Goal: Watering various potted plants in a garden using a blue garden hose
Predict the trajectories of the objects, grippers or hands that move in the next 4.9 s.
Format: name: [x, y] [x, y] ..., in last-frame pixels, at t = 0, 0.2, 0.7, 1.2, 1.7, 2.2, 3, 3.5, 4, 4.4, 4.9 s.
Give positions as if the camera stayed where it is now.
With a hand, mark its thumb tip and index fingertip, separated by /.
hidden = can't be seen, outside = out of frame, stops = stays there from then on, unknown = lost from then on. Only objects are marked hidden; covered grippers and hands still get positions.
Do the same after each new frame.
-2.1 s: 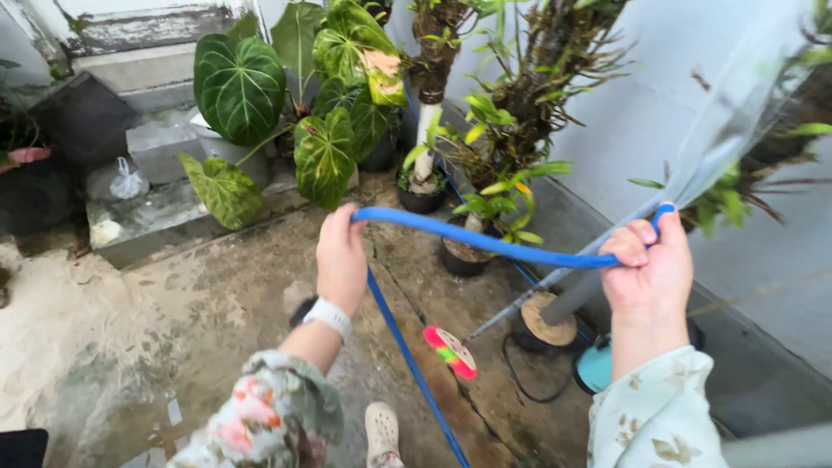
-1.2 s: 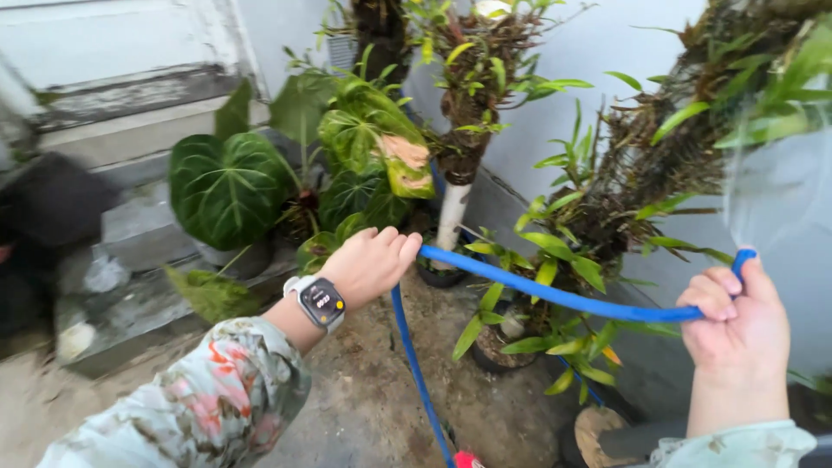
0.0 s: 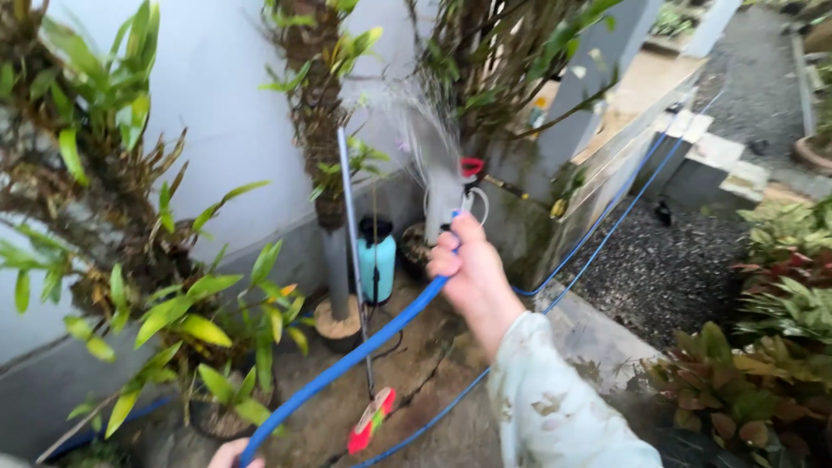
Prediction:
blue garden hose: [354, 356] [399, 319] [485, 294] [524, 222] [409, 263] [31, 379] [50, 445] outside outside outside outside
left hand: [267, 457]/[262, 435] [300, 411]/[303, 397] [354, 423]/[366, 400] [334, 417]/[354, 390] outside/[225, 444] outside outside outside outside outside outside
right hand: [456, 214]/[460, 228] [541, 178]/[533, 199] [728, 66]/[694, 47] outside [672, 53]/[689, 69] [359, 146]/[352, 162] [321, 189]/[325, 211] [80, 274]/[77, 293] [166, 391]/[169, 401] [193, 348]/[196, 375] [308, 371]/[334, 382]

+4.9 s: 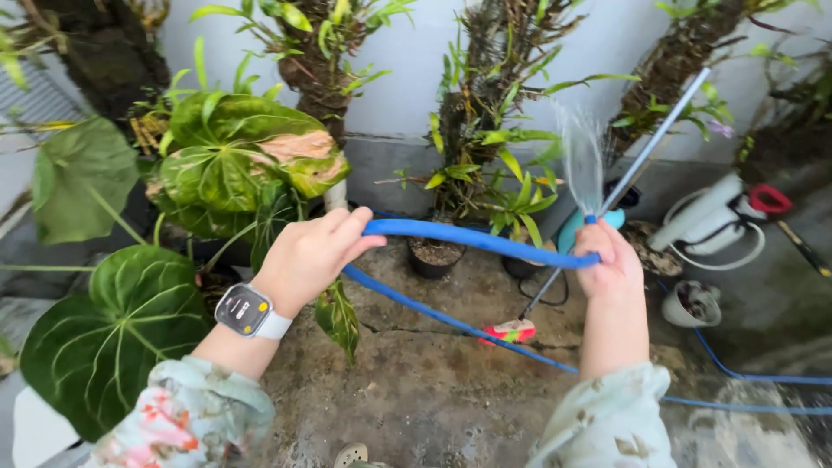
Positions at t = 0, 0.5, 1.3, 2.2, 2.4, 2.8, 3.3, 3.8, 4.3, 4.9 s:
blue garden hose: [474, 239] [474, 262] [368, 268] [274, 148] [266, 173] [244, 164] [159, 171] [82, 163] [201, 177] [326, 170]
left hand: [378, 239]/[367, 209] [392, 275]/[380, 242] [266, 383]/[272, 362] [123, 270]/[117, 258] [125, 287]/[129, 280] [106, 263]/[114, 260] outside outside [24, 241]/[31, 240] [171, 189]/[179, 187]
right hand: [598, 216]/[609, 236] [568, 238]/[575, 244] [471, 183]/[487, 191] [453, 106]/[465, 118] [428, 121]/[438, 131] [425, 119]/[428, 132] [352, 138]/[357, 144] [302, 104]/[300, 117] [374, 164]/[371, 168] [517, 145]/[505, 167]

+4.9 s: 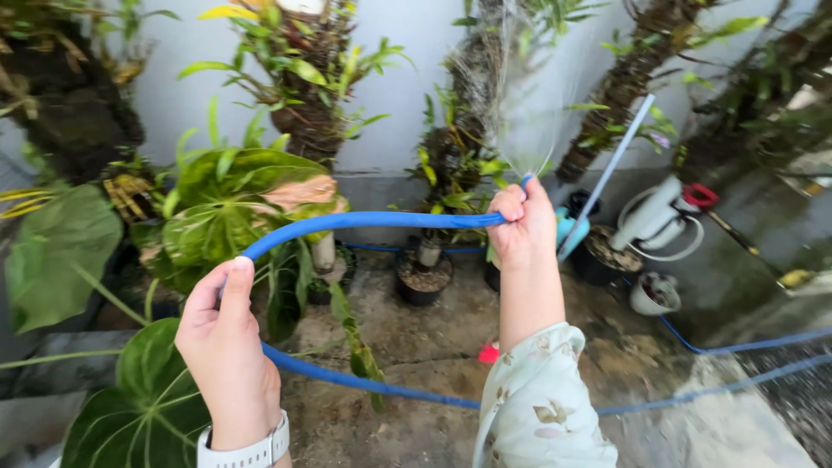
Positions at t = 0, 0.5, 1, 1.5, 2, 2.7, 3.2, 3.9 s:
blue garden hose: [370, 220] [403, 231] [427, 265] [508, 259] [632, 192] [751, 154] [667, 146] [700, 126]
left hand: [238, 262]/[240, 258] [291, 256]/[288, 250] [366, 283]/[357, 280] [449, 308]/[441, 303] [656, 271]/[634, 260] [738, 219]/[716, 206] [641, 167]/[631, 163] [624, 141]/[621, 136]
right hand: [530, 175]/[525, 196] [536, 218]/[542, 229] [513, 280]/[506, 269] [588, 201]/[600, 223] [709, 97]/[725, 108] outside [808, 76]/[811, 81] outside

